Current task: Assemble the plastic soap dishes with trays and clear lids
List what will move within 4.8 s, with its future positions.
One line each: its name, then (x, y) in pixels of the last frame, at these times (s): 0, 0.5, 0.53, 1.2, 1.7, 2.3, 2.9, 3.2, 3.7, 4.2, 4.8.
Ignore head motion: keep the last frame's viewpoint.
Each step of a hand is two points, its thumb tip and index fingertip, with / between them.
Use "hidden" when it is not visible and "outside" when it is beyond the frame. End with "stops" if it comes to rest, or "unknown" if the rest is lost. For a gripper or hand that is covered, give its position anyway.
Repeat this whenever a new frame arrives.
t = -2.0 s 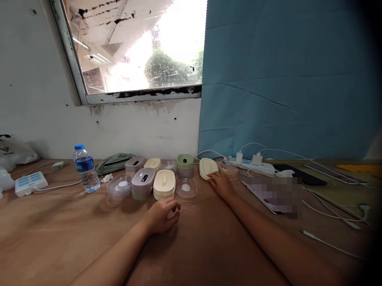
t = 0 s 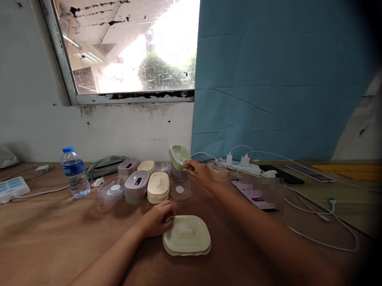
cream plastic tray: (187, 234) (187, 234) (187, 234) (196, 250) (194, 249) hidden hidden hidden hidden hidden hidden
green slotted soap dish: (180, 156) (189, 228) (189, 227) (190, 228) (190, 230) (190, 223) (189, 226) (192, 227) stops
clear lid with sticker: (180, 189) (180, 189) (180, 189) (180, 189) (180, 189) (201, 179) (199, 200) (193, 206) (193, 207) (193, 209) (196, 209)
left hand: (171, 219)/(175, 217) (171, 229)/(176, 196) (173, 237)/(177, 198) (181, 257)/(183, 214) (180, 260)/(184, 216) (183, 249)/(181, 208) (181, 241)/(180, 205) (181, 229)/(174, 195) (180, 232)/(176, 200) (175, 216)/(180, 203) (180, 219)/(184, 212)
right hand: (184, 170)/(183, 165) (216, 241)/(203, 230) (215, 240)/(202, 230) (215, 263)/(204, 228) (198, 202)/(195, 197) (211, 190)/(213, 192) (220, 197)/(215, 195) (216, 203)/(213, 204) (216, 203)/(211, 202) (212, 204)/(214, 201) (214, 202)/(209, 193)

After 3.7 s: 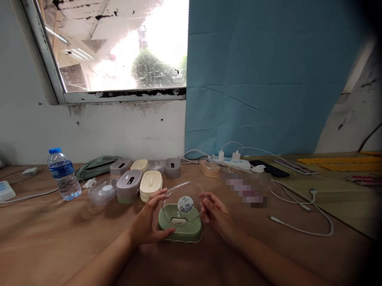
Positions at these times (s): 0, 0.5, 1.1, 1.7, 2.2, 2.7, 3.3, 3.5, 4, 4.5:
clear lid with sticker: (183, 204) (183, 205) (186, 206) (191, 205) (187, 219) (190, 229) (187, 217) (192, 205) (190, 210) (181, 209)
left hand: (171, 229)/(166, 198) (166, 214)/(170, 200) (170, 216)/(174, 209) (173, 226)/(183, 227) (170, 233)/(170, 204) (174, 248)/(175, 209) (165, 213)/(162, 199) (166, 213)/(164, 201) (172, 223)/(170, 197) (162, 211)/(166, 193)
right hand: (205, 199)/(201, 198) (202, 200)/(204, 197) (203, 198)/(200, 190) (201, 219)/(203, 182) (199, 206)/(190, 198) (200, 214)/(188, 201) (201, 215)/(198, 214) (205, 219)/(209, 218) (197, 235)/(203, 229) (195, 229)/(198, 188)

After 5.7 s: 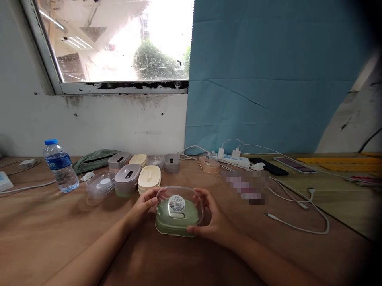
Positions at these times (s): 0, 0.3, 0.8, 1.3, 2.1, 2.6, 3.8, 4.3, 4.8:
green slotted soap dish: (177, 218) (177, 218) (177, 218) (178, 218) (181, 219) (181, 218) (209, 157) stops
clear lid with sticker: (178, 206) (177, 207) (176, 210) (177, 211) (180, 212) (180, 211) (208, 153) stops
left hand: (157, 199)/(166, 190) (160, 197)/(166, 191) (165, 226)/(169, 194) (167, 227)/(170, 197) (168, 235)/(170, 197) (168, 235)/(170, 196) (153, 194)/(145, 184) stops
right hand: (189, 230)/(195, 192) (186, 228)/(192, 197) (186, 232)/(190, 201) (190, 235)/(187, 198) (197, 240)/(191, 202) (198, 241)/(189, 199) (204, 165)/(213, 155) (206, 161)/(218, 155) (206, 163)/(219, 155)

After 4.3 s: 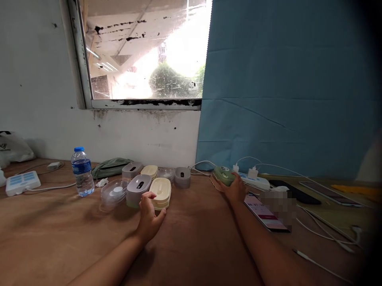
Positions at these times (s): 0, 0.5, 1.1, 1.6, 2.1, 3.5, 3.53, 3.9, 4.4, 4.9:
gray slotted soap dish: (182, 175) (182, 175) (182, 175) (182, 175) (182, 173) (205, 232) (207, 231) (226, 211) (206, 235) (205, 231)
cream plastic tray: (160, 189) (160, 189) (160, 189) (160, 189) (160, 189) (161, 187) (161, 187) (186, 209) (202, 272) (209, 276)
left hand: (162, 208)/(156, 198) (161, 207)/(155, 198) (161, 207)/(156, 198) (159, 206)/(162, 196) (159, 204)/(161, 197) (159, 200)/(162, 199) (159, 200)/(163, 199) (174, 222)/(179, 221) (179, 240)/(185, 239) (183, 275)/(196, 238)
right hand: (220, 179)/(233, 173) (219, 180)/(234, 173) (219, 181)/(233, 172) (195, 184)/(194, 177) (181, 183)/(181, 178) (221, 259)/(211, 225) (222, 256)/(212, 222) (229, 233)/(234, 205) (222, 264)/(212, 221) (219, 262)/(212, 222)

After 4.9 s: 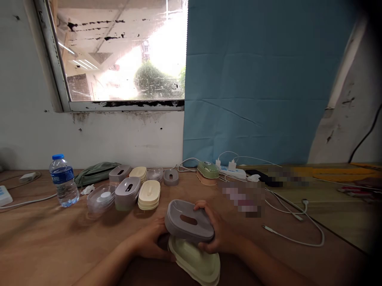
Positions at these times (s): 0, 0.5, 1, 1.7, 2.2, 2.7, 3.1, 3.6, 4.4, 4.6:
gray slotted soap dish: (189, 221) (187, 221) (186, 223) (183, 228) stops
cream plastic tray: (195, 259) (182, 240) (183, 241) (181, 246) (181, 246) hidden hidden hidden hidden hidden
clear lid with sticker: (155, 173) (155, 173) (155, 173) (155, 173) (155, 173) (155, 173) (158, 173) (164, 159) (178, 174) (195, 192)
left hand: (172, 264)/(183, 229) (174, 247)/(170, 207) (173, 247)/(176, 213) (169, 253)/(173, 213) (168, 247)/(170, 210) (156, 185)/(159, 178) (156, 176)/(161, 170) (157, 156)/(152, 154) (178, 182)/(167, 178) (194, 209)/(185, 205)
right hand: (203, 246)/(196, 212) (200, 242)/(193, 209) (199, 245)/(189, 211) (197, 255)/(186, 213) (197, 256)/(186, 213) (201, 257)/(188, 212) (203, 256)/(189, 212) (203, 256)/(189, 212) (200, 206)/(192, 203) (209, 199)/(192, 205)

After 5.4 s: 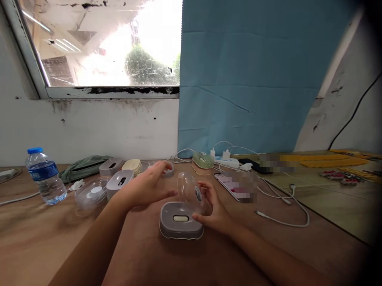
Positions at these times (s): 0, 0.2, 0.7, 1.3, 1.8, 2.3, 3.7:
gray slotted soap dish: (181, 219) (181, 219) (181, 219) (182, 221) (182, 222) (188, 217) (184, 168)
clear lid with sticker: (191, 192) (187, 200) (183, 212) (183, 214) (183, 214) (188, 210) (183, 163)
left hand: (175, 191)/(173, 172) (175, 209)/(175, 174) (167, 226)/(177, 199) (168, 226)/(177, 201) (170, 228)/(179, 202) (172, 215)/(178, 196) (144, 200)/(147, 194)
right hand: (194, 214)/(200, 184) (193, 224)/(194, 186) (192, 239)/(185, 198) (194, 239)/(186, 200) (201, 242)/(188, 202) (211, 237)/(196, 206) (186, 177)/(184, 166)

